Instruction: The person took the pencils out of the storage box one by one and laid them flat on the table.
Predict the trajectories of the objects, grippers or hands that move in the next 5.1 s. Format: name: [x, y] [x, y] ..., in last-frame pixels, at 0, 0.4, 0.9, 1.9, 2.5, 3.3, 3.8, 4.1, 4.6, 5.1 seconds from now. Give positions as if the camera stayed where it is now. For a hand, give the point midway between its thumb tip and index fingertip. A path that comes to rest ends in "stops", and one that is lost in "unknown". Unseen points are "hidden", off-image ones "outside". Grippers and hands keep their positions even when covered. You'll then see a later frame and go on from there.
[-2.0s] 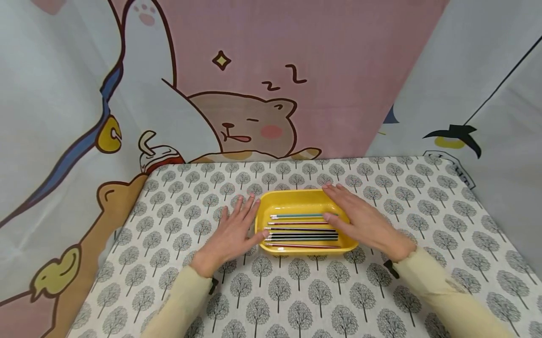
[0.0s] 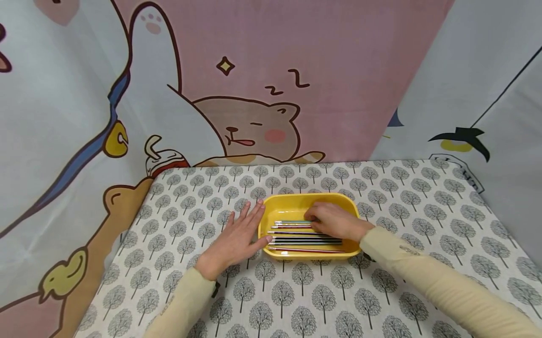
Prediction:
light blue pencil: [308, 223] [309, 224] [309, 218] [328, 204] [355, 203] [389, 209] [399, 215] [398, 219] [399, 222] [398, 223]
right hand: [314, 223] [315, 224] [315, 218] [342, 206] [368, 206] [400, 211] [409, 215] [406, 219] [403, 223] [403, 224]

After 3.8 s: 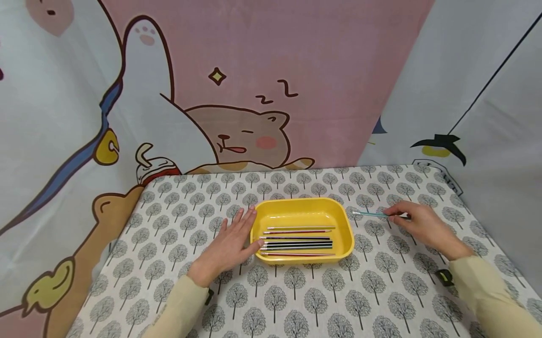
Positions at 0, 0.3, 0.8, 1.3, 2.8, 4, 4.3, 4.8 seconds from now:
light blue pencil: [384, 216] [385, 220] [385, 223] [381, 224] [386, 231] stops
right hand: [394, 217] [392, 220] [389, 224] [389, 226] [389, 225] [331, 211] [317, 217] [305, 221]

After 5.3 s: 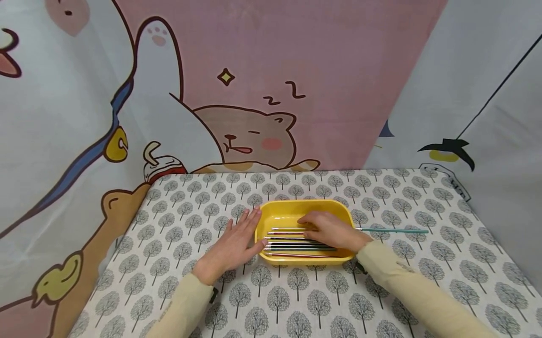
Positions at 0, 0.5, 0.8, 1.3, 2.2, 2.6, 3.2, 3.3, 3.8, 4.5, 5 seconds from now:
yellow pencil: [305, 228] [306, 229] [307, 230] [308, 230] [308, 222] [311, 217] [326, 213] [331, 213] [361, 215] [390, 230] [393, 238]
right hand: [307, 229] [308, 231] [310, 232] [311, 233] [312, 224] [318, 219] [336, 215] [342, 215] [370, 217] [398, 229] [397, 238]

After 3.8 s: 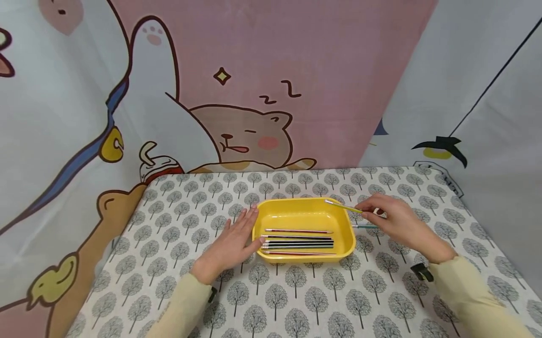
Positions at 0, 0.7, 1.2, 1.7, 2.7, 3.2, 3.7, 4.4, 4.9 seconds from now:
yellow pencil: [357, 210] [385, 225] [388, 233] [389, 235] [384, 233] [387, 238] stops
right hand: [365, 214] [393, 225] [393, 234] [391, 236] [391, 236] [389, 221] [361, 215] [316, 218] [304, 224]

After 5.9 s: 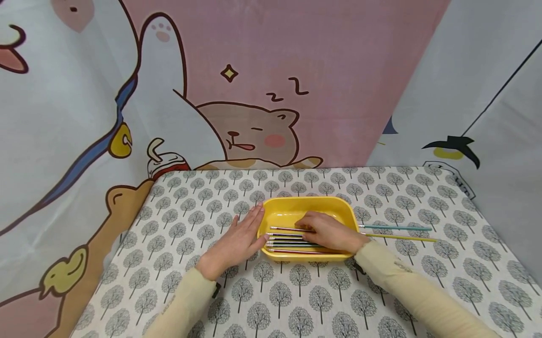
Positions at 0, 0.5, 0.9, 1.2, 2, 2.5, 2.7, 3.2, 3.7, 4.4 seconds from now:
red pencil: [305, 230] [306, 234] [306, 234] [304, 233] [311, 221] [315, 216] [319, 216] [333, 213] [351, 213] [379, 219]
right hand: [304, 232] [306, 236] [308, 236] [307, 233] [314, 222] [321, 218] [325, 218] [340, 216] [357, 216] [384, 222]

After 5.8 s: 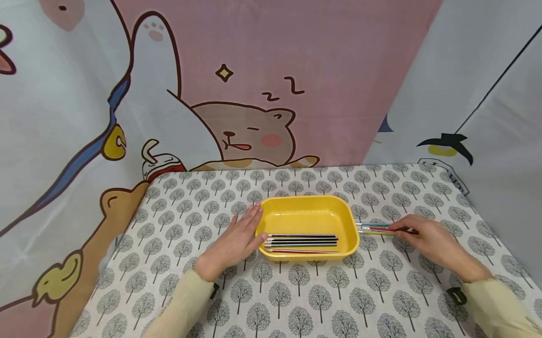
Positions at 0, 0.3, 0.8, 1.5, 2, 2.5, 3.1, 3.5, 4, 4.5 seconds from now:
red pencil: [395, 230] [394, 233] [394, 237] [395, 239] [395, 240] [395, 241] [396, 242] [396, 241] [390, 241] [390, 241]
right hand: [400, 233] [398, 235] [396, 239] [395, 240] [395, 241] [395, 242] [395, 242] [396, 243] [396, 234] [383, 220]

